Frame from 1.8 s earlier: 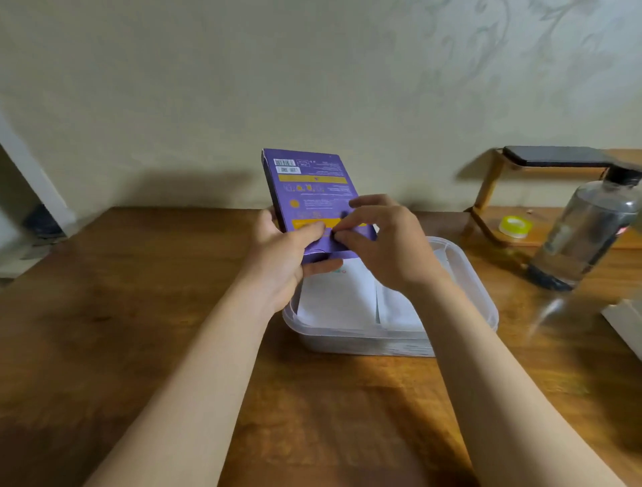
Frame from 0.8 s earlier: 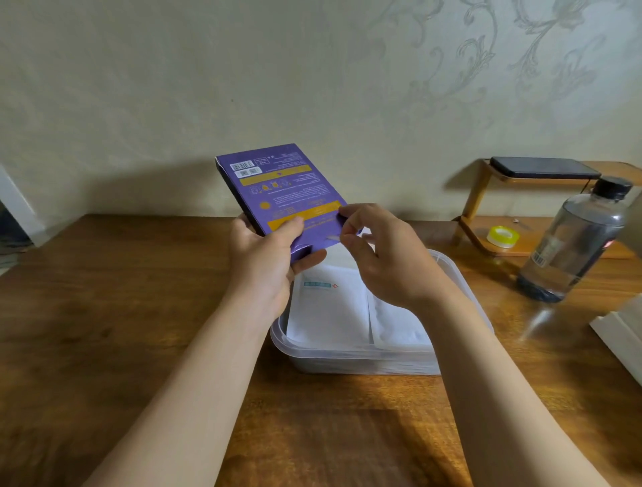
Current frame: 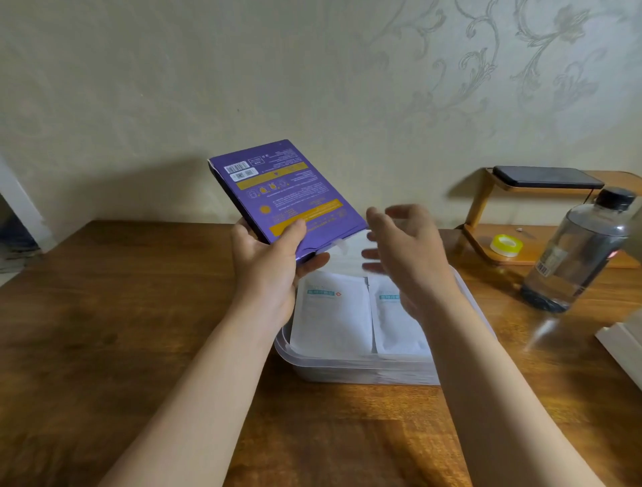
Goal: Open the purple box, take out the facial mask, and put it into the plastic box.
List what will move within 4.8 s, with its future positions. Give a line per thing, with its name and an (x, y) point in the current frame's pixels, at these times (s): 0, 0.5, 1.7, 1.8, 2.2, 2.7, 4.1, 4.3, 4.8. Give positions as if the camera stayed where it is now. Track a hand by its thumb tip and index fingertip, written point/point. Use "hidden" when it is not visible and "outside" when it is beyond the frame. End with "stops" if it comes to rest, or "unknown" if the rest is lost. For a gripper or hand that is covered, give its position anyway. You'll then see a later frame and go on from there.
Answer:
purple cardboard box: (287, 198) (306, 202) (318, 214) (319, 215) (330, 223) (329, 221) (293, 213) (297, 209) (301, 209)
left hand: (304, 220)/(277, 209) (308, 217)/(297, 214) (296, 219)/(321, 218) (298, 219)/(322, 217) (306, 223)/(328, 223) (310, 229)/(329, 219) (297, 216)/(306, 221) (308, 218)/(315, 220) (332, 226)/(324, 218)
right hand: (368, 207)/(382, 211) (319, 263)/(349, 225) (362, 227)/(381, 217) (369, 216)/(391, 204) (377, 214)/(386, 211) (399, 205)/(384, 201) (342, 234)/(328, 238) (348, 236)/(339, 244) (343, 225)/(360, 242)

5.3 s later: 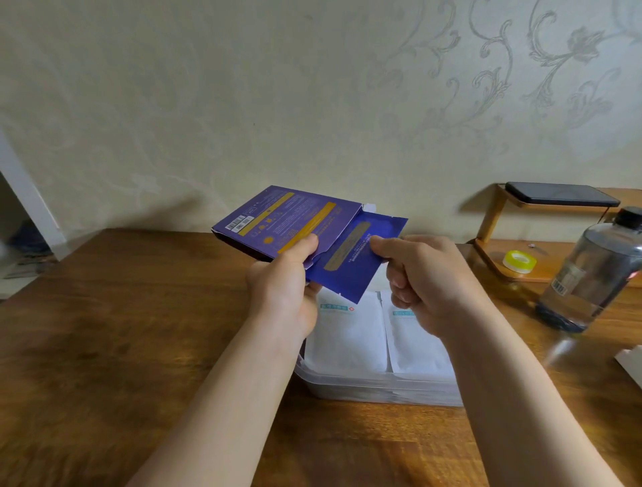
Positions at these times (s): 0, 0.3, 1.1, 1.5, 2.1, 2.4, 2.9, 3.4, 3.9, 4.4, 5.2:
purple cardboard box: (288, 224) (284, 230) (238, 225) (269, 222) (278, 222) (279, 221) (281, 220) stops
blue facial mask sachet: (346, 251) (344, 254) (400, 262) (397, 315) (389, 331) (388, 336) (395, 338) stops
left hand: (320, 236)/(304, 231) (320, 241)/(302, 237) (277, 226)/(255, 230) (304, 232)/(280, 230) (313, 239)/(288, 233) (315, 239)/(288, 233) (317, 241)/(291, 234) (317, 241)/(290, 237) (318, 242)/(292, 234) stops
right hand: (373, 244)/(387, 263) (365, 268)/(348, 230) (441, 235)/(436, 229) (425, 299)/(436, 296) (342, 360)/(336, 292) (334, 359)/(326, 290) (336, 359)/(324, 291) (372, 364)/(352, 297) (349, 361)/(332, 291) (335, 359)/(316, 297) (367, 362)/(347, 299)

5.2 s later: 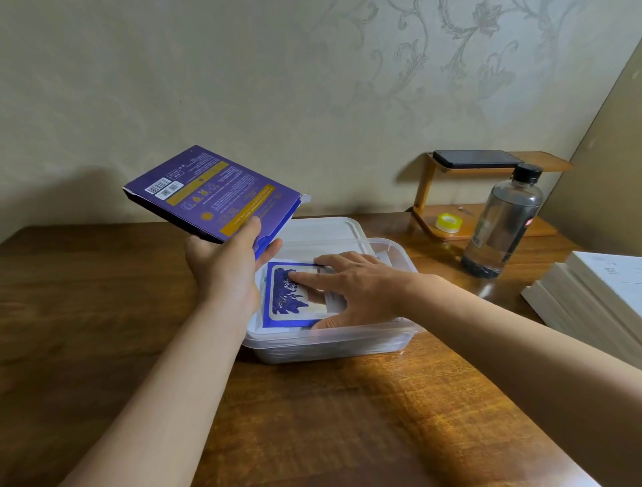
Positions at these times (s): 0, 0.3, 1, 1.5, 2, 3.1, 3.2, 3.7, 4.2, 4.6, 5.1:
purple cardboard box: (214, 194) (215, 195) (228, 201) (220, 198) (194, 205) (194, 198) (204, 198) (212, 195) stops
blue facial mask sachet: hidden hidden hidden (278, 221) (268, 223) (331, 277) (330, 281) (320, 287) stops
left hand: (256, 217)/(228, 210) (255, 217)/(229, 211) (257, 213)/(250, 210) (260, 217)/(246, 212) (236, 216)/(216, 219) (240, 212)/(216, 210) (249, 214)/(226, 210) (256, 219)/(232, 209) stops
right hand: (310, 324)/(289, 270) (304, 292)/(298, 249) (279, 218)/(278, 224) (268, 216)/(281, 227) (323, 220)/(307, 166) (355, 252)/(363, 250) (354, 262)/(368, 254) (278, 301)/(281, 257) (289, 324)/(269, 271) stops

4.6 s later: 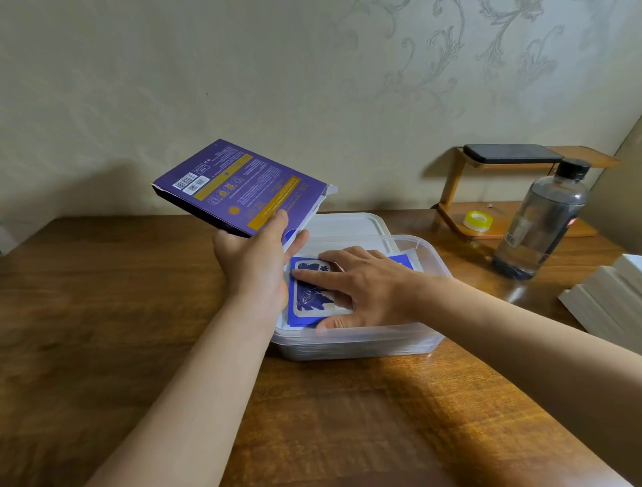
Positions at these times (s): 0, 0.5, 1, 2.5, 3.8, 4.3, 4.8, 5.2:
purple cardboard box: (243, 189) (245, 188) (252, 193) (224, 200) (205, 192) (214, 192) (220, 192) (221, 193)
blue facial mask sachet: hidden hidden hidden (302, 218) (380, 244) (362, 276) (359, 286) (351, 287)
blue facial mask sachet: hidden hidden hidden hidden (290, 210) (301, 219) (305, 225) (305, 227)
left hand: (283, 212)/(255, 205) (285, 210)/(258, 205) (282, 206)/(269, 204) (265, 208)/(244, 209) (255, 201)/(235, 203) (265, 206)/(239, 208) (270, 211)/(240, 210) (268, 211)/(240, 210)
right hand: (315, 320)/(295, 265) (314, 320)/(295, 266) (315, 215)/(309, 222) (309, 222)/(305, 217) (420, 249)/(409, 237) (399, 256)/(403, 250) (351, 275)/(360, 246) (313, 299)/(309, 250)

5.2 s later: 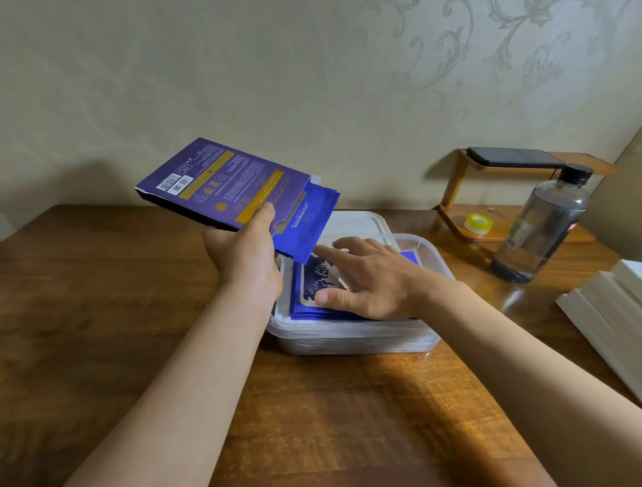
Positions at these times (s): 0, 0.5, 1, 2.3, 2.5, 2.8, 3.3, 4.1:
purple cardboard box: (226, 185) (226, 183) (225, 185) (204, 191) (206, 192) (208, 197) (197, 192) (211, 184)
blue facial mask sachet: (308, 222) (311, 223) (311, 220) (354, 214) (353, 226) (347, 224) (385, 210) (368, 268)
left hand: (272, 204)/(243, 203) (273, 205)/(242, 203) (272, 205)/(246, 201) (250, 198)/(223, 208) (249, 199)/(224, 209) (253, 203)/(233, 209) (248, 201)/(225, 204) (256, 196)/(228, 203)
right hand: (315, 293)/(311, 246) (312, 303)/(306, 258) (323, 236)/(326, 233) (378, 206)/(377, 196) (405, 242)/(371, 177) (391, 251)/(355, 203) (445, 182)/(431, 187) (400, 245)/(413, 244)

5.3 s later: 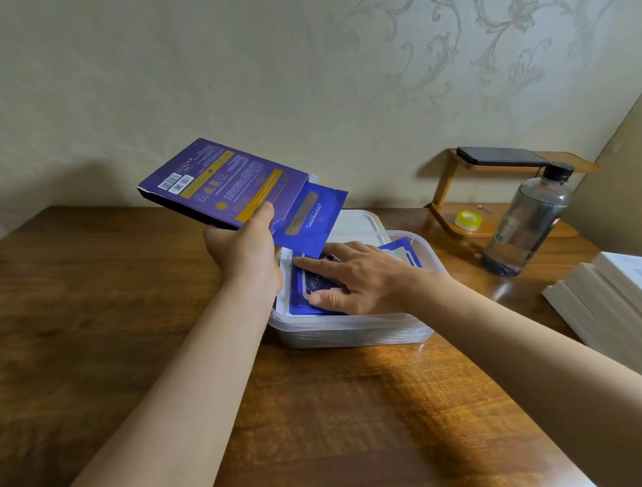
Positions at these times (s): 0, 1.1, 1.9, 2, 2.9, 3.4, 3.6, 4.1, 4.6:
purple cardboard box: (225, 184) (224, 182) (225, 181) (225, 181) (228, 183) (220, 185) (210, 184) (195, 171) (231, 177)
blue facial mask sachet: (306, 216) (307, 219) (308, 220) (308, 219) (308, 219) (303, 214) (333, 209) (359, 261) (356, 273)
left hand: (272, 204)/(242, 203) (273, 204)/(240, 201) (271, 203)/(240, 203) (271, 203)/(240, 203) (272, 205)/(245, 201) (266, 204)/(241, 203) (259, 205)/(234, 204) (250, 190)/(218, 189) (276, 204)/(251, 194)
right hand: (309, 291)/(295, 254) (340, 295)/(323, 252) (294, 304)/(284, 262) (294, 296)/(284, 253) (346, 229)/(353, 195) (338, 218)/(332, 216) (385, 207)/(377, 206) (390, 243)/(387, 236) (393, 250)/(399, 230)

